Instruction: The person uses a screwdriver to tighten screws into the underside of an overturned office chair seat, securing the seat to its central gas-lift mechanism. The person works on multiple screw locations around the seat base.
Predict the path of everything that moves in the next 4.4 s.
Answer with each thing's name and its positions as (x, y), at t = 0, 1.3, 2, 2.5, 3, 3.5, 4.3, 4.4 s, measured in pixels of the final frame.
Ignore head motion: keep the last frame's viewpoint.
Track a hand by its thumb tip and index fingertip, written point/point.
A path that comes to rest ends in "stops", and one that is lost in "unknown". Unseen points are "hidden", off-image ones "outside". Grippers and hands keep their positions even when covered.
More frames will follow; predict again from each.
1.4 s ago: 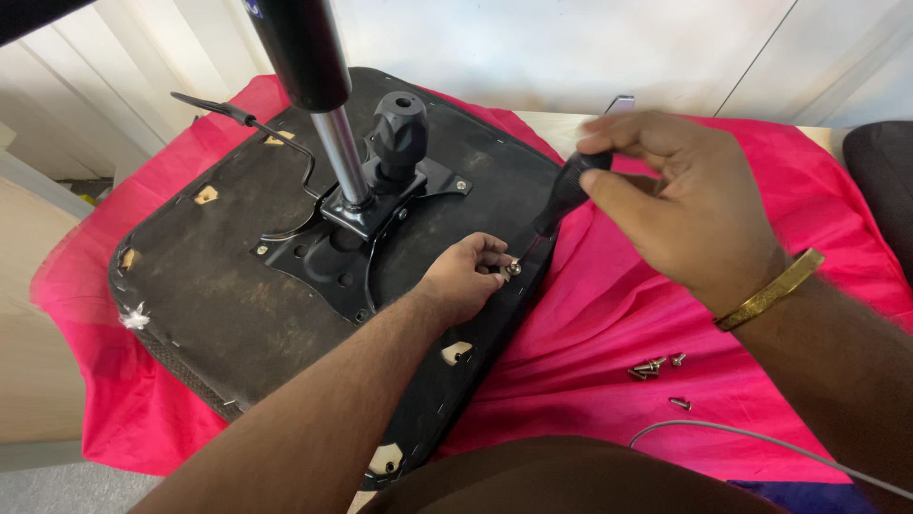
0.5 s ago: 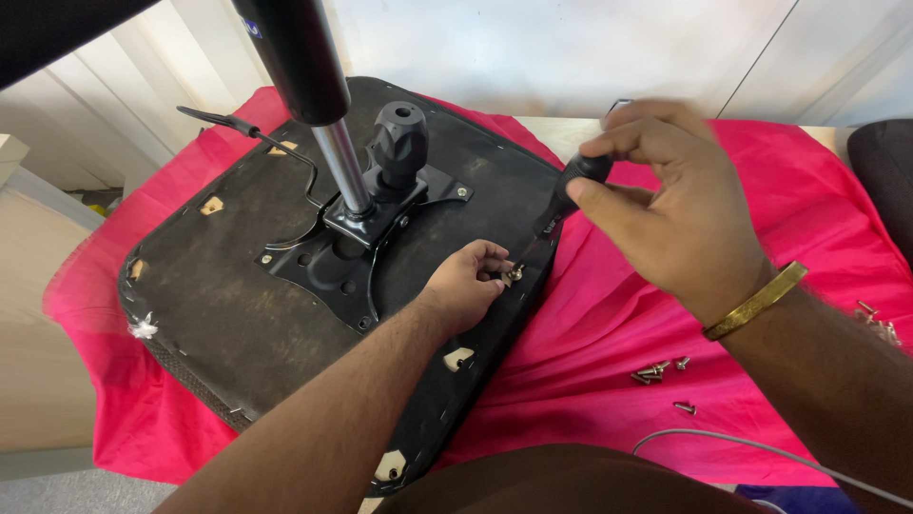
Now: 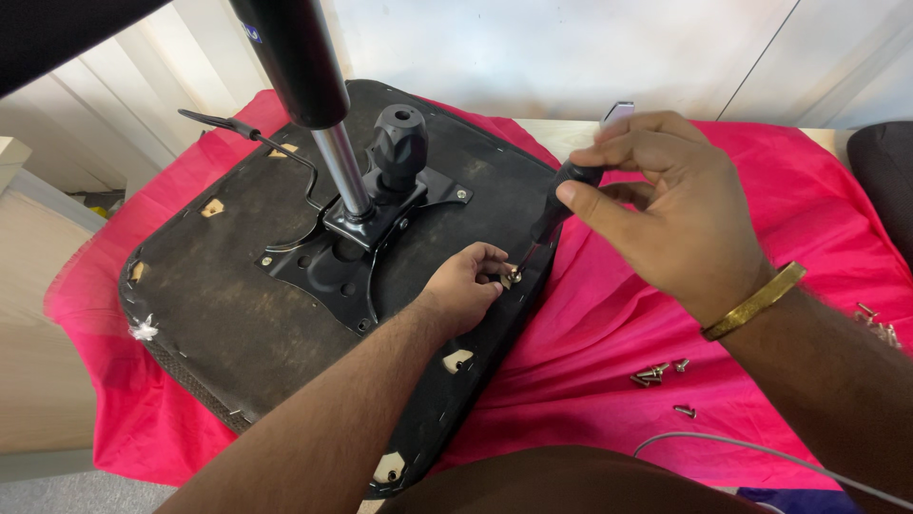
right hand: (580, 195)/(578, 162) (585, 189)/(584, 151) (578, 189)/(580, 153) (570, 180)/(569, 140) (584, 184)/(567, 146) (586, 182)/(573, 144) (596, 182)/(585, 147) (587, 185)/(577, 148)

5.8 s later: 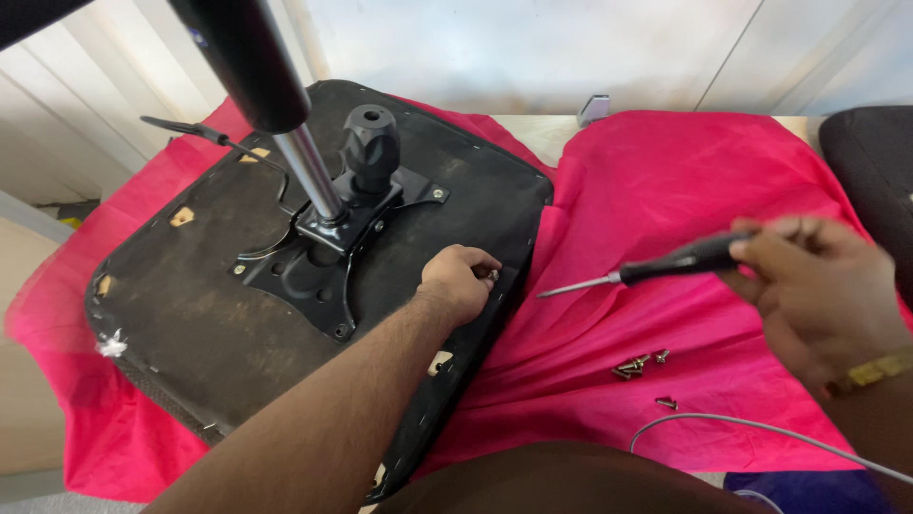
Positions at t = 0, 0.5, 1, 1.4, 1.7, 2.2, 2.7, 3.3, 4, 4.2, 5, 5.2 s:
black-handled screwdriver: (656, 267) (629, 288) (617, 327) (613, 330) (610, 340) (609, 353) (635, 310) (601, 275) (621, 274) (664, 271) (679, 293) (682, 296)
silver screw with washer: (492, 274) (491, 270) (487, 262) hidden hidden hidden hidden hidden hidden hidden (660, 334) (644, 339)
left hand: (491, 282)/(501, 270) (503, 285)/(505, 266) (497, 266)/(495, 264) (487, 258)/(490, 258) (468, 246)/(480, 257) (492, 284)/(486, 277) (459, 247)/(464, 257) (558, 308)/(571, 312) (621, 320)/(623, 295) (540, 344)/(526, 307) (341, 440)/(369, 464) (341, 425)/(356, 450)
right hand: (747, 239)/(763, 230) (715, 280)/(724, 279) (676, 327)/(666, 329) (671, 337)/(662, 338) (653, 341)/(637, 340) (643, 368)/(627, 361) (629, 348)/(638, 358) (583, 294)/(570, 314) (599, 284)/(595, 292) (642, 278)/(638, 289) (658, 312)/(655, 322) (659, 318)/(657, 327)

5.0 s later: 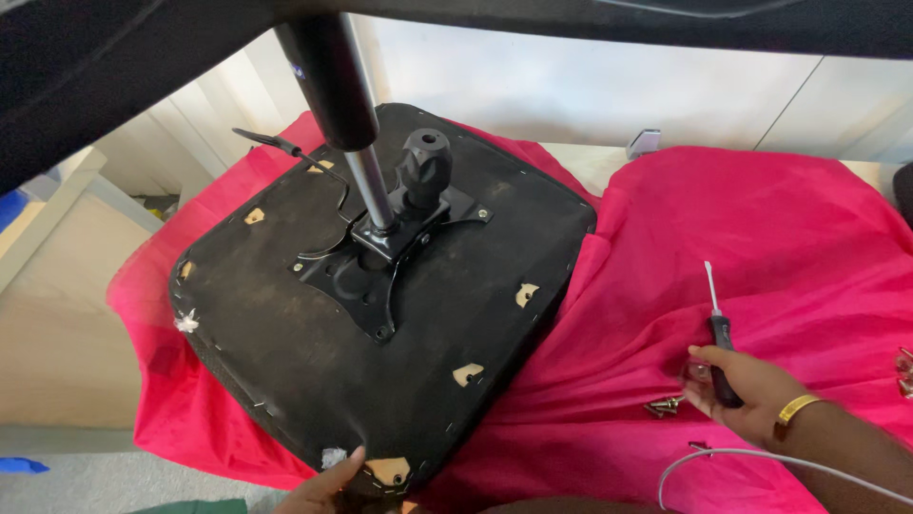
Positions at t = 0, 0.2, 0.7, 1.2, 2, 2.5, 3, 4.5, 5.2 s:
black-handled screwdriver: (720, 331) (725, 334) (701, 318) (692, 319) (601, 327) (588, 337) (579, 343) (539, 236) (545, 224)
black office chair seat with gas lift and base: (369, 276) (370, 282) (354, 278) (337, 274) (335, 266) (318, 268) (307, 268) (300, 265) (311, 279)
silver screw with washer: (699, 371) (680, 377) (658, 373) stops
left hand: (371, 446)/(395, 473) (371, 432)/(382, 458) (343, 418)/(371, 439) (287, 417)/(302, 442) (339, 372)/(373, 403) (288, 404)/(322, 414) (282, 399)/(320, 402) (240, 384)/(286, 396) (243, 407)/(299, 427)
right hand: (698, 349)/(694, 359) (698, 355)/(696, 365) (688, 355)/(685, 352) (682, 357)/(678, 355) (611, 372)/(619, 377) (608, 380)/(623, 378) (599, 382)/(613, 378) (512, 249)/(508, 257) (514, 269)/(529, 255)

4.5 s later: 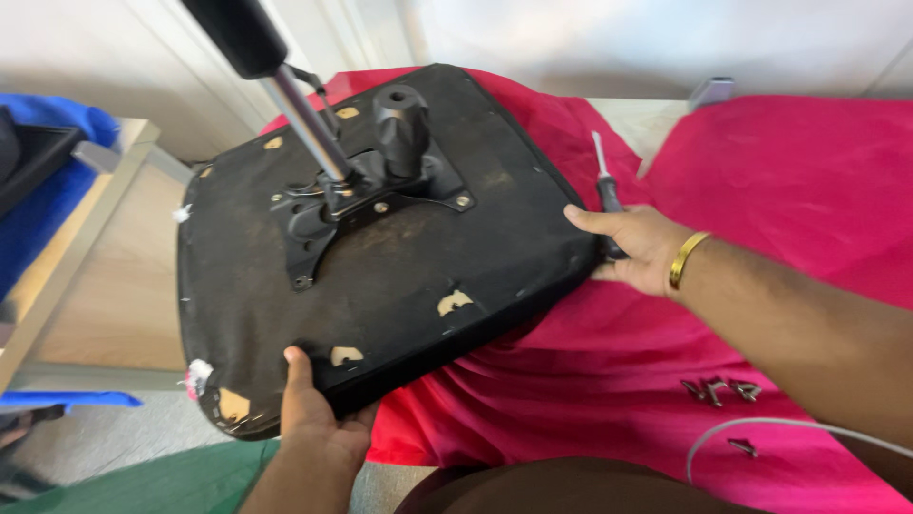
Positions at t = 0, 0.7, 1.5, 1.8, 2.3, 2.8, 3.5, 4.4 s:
black-handled screwdriver: (608, 194) (616, 181) (699, 319) (672, 322) (680, 315) (637, 310) (616, 301) (605, 294)
black office chair seat with gas lift and base: (340, 228) (352, 243) (406, 236) (408, 235) (413, 245) (407, 238) stops
left hand: (288, 347)/(334, 358) (291, 370)/(347, 389) (299, 335)/(340, 351) (300, 321)/(333, 347) (365, 356)/(295, 385) (509, 353)/(516, 289) (511, 347)/(522, 294) (501, 349)/(513, 277)
right hand: (574, 211)/(569, 219) (575, 233)/(595, 217) (625, 357)/(660, 346) (609, 371)/(645, 361) (647, 359)/(666, 371) (651, 342)/(667, 311) (618, 322)/(640, 301) (615, 306)/(638, 298)

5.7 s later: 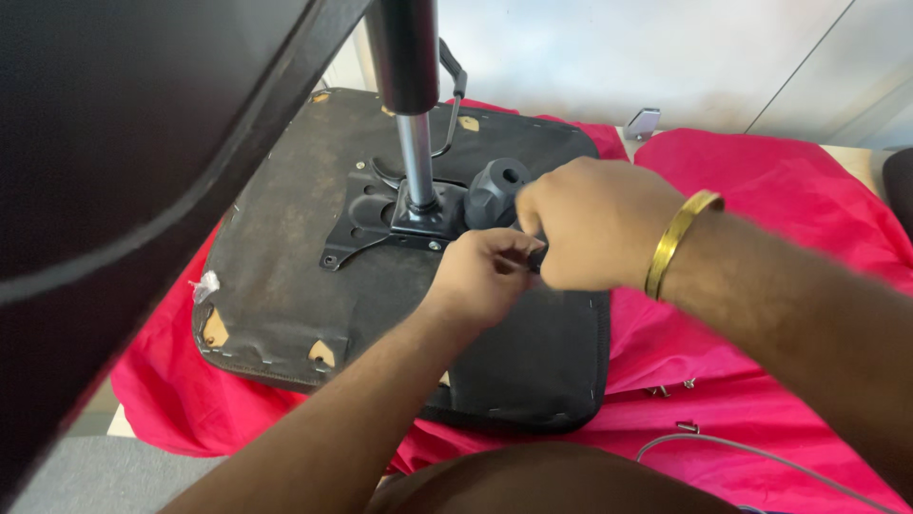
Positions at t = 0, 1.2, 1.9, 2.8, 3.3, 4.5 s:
black-handled screwdriver: (536, 257) (559, 225) (551, 217) (554, 226) stops
left hand: (536, 279)/(541, 246) (545, 254)/(558, 194) (560, 252)/(552, 217) (547, 253)/(554, 209) (555, 259)/(549, 225) (556, 273)/(540, 237)
right hand: (567, 258)/(551, 238) (571, 223)/(561, 190) (548, 221)/(540, 176) (578, 229)/(558, 200) (574, 231)/(552, 185) (565, 226)/(569, 159)

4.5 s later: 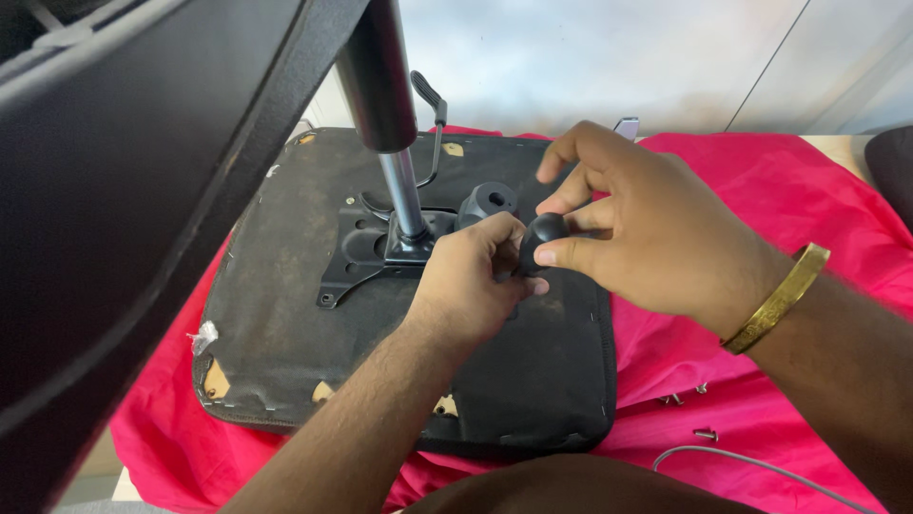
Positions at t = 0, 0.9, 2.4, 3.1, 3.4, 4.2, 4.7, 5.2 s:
black-handled screwdriver: (538, 247) (534, 243) (535, 249) (537, 245) (532, 244) (536, 250) (519, 262) (516, 258)
left hand: (541, 294)/(522, 259) (539, 291)/(519, 253) (550, 284)/(536, 239) (544, 284)/(520, 247) (541, 285)/(528, 241) (553, 285)/(522, 250) (556, 288)/(525, 246) (553, 289)/(533, 256)
right hand: (541, 250)/(539, 185) (538, 261)/(534, 217) (555, 255)/(541, 221) (552, 244)/(549, 221) (554, 247)/(539, 212) (545, 245)/(560, 228) (537, 260)/(536, 243) (532, 257)/(535, 235)

